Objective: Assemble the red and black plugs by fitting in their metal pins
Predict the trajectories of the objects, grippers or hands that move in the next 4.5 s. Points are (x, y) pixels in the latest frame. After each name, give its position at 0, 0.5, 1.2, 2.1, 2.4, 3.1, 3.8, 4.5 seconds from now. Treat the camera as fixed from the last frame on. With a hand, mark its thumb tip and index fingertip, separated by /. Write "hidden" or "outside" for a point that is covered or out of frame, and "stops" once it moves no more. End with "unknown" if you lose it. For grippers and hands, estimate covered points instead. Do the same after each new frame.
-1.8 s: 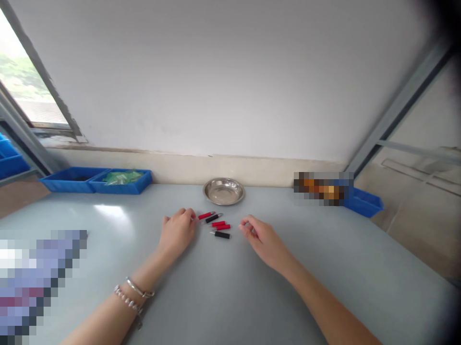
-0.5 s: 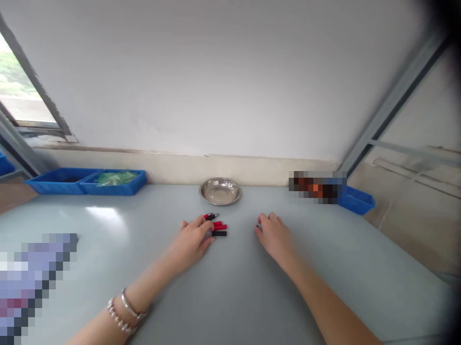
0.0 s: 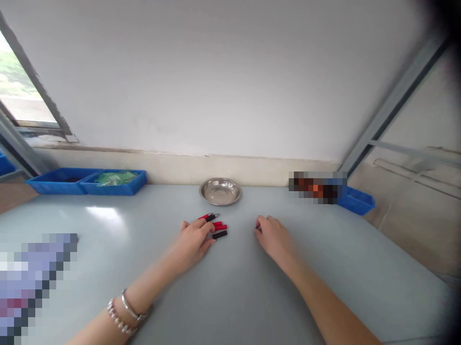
black plug barrel: (220, 234) (221, 235) (226, 227) (227, 227) (228, 227) stops
small metal pin tip: (257, 226) (252, 221) (240, 223) (238, 223) (238, 223) (240, 223) (239, 227) (238, 230)
left hand: (211, 239)/(213, 236) (211, 237)/(212, 238) (217, 231)/(217, 234) (221, 230)/(219, 237) (223, 232)/(219, 241) (223, 230)/(218, 241) stops
right hand: (259, 230)/(259, 229) (254, 223)/(251, 223) (239, 226)/(237, 224) (240, 225)/(237, 224) (240, 225)/(235, 225) (240, 224)/(236, 224) (238, 229)/(237, 231) (234, 232)/(249, 244)

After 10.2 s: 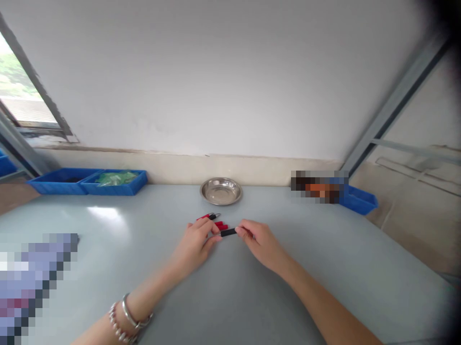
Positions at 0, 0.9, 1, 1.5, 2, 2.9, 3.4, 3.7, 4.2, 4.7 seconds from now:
left hand: (220, 235)/(218, 239) (218, 236)/(216, 239) (218, 237)/(216, 239) (215, 239)/(216, 240) (213, 241)/(215, 241) (210, 229)/(212, 229) (211, 230)/(212, 232) (214, 226)/(213, 230) (219, 231)/(219, 233) (219, 231)/(219, 234)
right hand: (238, 229)/(249, 241) (239, 230)/(244, 243) (238, 231)/(244, 243) (239, 229)/(240, 236) (267, 218)/(266, 223) (264, 234)/(262, 233) (264, 231)/(262, 232) (247, 224)/(247, 225) (242, 222)/(242, 223) (239, 227)/(239, 226)

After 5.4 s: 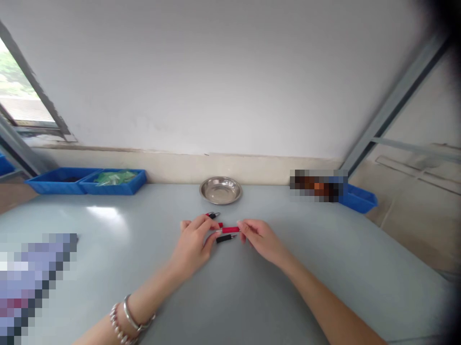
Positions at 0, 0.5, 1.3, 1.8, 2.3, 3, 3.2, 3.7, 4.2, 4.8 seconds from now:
red plug barrel: (230, 230) (228, 226) (228, 227) (229, 228) (228, 229) (220, 229) stops
small metal pin tip: (241, 228) hidden hidden hidden hidden (229, 227) stops
left hand: (216, 231)/(219, 232) (215, 228)/(217, 231) (216, 228)/(217, 230) (216, 229)/(217, 231) (215, 229)/(218, 232) (206, 230)/(209, 232) (208, 232)/(209, 234) (204, 227)/(207, 225) (202, 224)/(205, 226) (214, 228)/(216, 231)
right hand: (239, 222)/(245, 242) (237, 224)/(241, 234) (236, 226)/(240, 233) (237, 224)/(243, 237) (237, 226)/(244, 240) (255, 216)/(254, 221) (257, 217)/(255, 222) (263, 225)/(264, 223) (262, 227)/(261, 227) (249, 218)/(247, 219)

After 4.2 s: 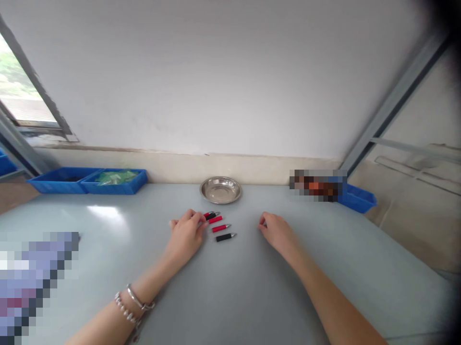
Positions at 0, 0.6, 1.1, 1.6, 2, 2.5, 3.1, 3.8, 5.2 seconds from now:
red plug barrel: (215, 219) (227, 225) stops
left hand: (202, 223)/(204, 225) (214, 227)/(216, 230) (216, 231)/(219, 234) (217, 231)/(219, 234) (217, 230)/(218, 234) (217, 229)/(218, 233) (215, 229)/(217, 232) stops
right hand: (262, 226)/(261, 226) (248, 218)/(246, 218) (239, 221)/(239, 225) (240, 220)/(240, 224) (239, 223)/(238, 223) (238, 227)/(236, 224) (238, 229)/(235, 227) (237, 229)/(235, 228) (236, 229)/(236, 232)

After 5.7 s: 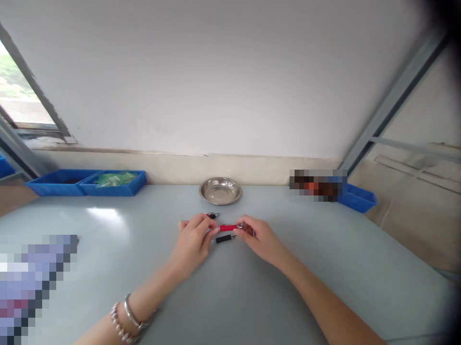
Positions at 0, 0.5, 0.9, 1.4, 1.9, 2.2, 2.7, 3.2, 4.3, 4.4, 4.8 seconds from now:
red plug barrel: (228, 227) (228, 227) (227, 228) (228, 228) (228, 229) (228, 232) (233, 242) (232, 241) (227, 244) stops
black plug barrel: (212, 216) (212, 216) (212, 216) (212, 216) (212, 216) (212, 216) (209, 219) (214, 226) (217, 230) stops
red plug barrel: hidden hidden hidden hidden hidden hidden (202, 217) (209, 223) (210, 224) (211, 225) (214, 226)
small metal pin tip: (239, 226) (239, 226) (239, 227) (239, 228) (239, 230) (240, 234) (243, 241) (242, 242) (237, 242) stops
left hand: (214, 228)/(217, 231) (214, 228)/(217, 231) (215, 228)/(217, 231) (215, 227)/(217, 231) (214, 229)/(216, 232) (215, 232)/(217, 235) (199, 221)/(202, 218) (203, 227)/(210, 224) (209, 228)/(215, 226) (212, 228)/(216, 227) (219, 231)/(221, 230)
right hand: (235, 231)/(234, 232) (234, 231)/(234, 230) (234, 229)/(237, 237) (234, 231)/(238, 238) (235, 232)/(244, 244) (236, 233)/(246, 244) (242, 245)/(252, 255) (240, 243)/(245, 247) (237, 245)/(236, 240) (236, 245)/(236, 241) (237, 244)/(238, 244)

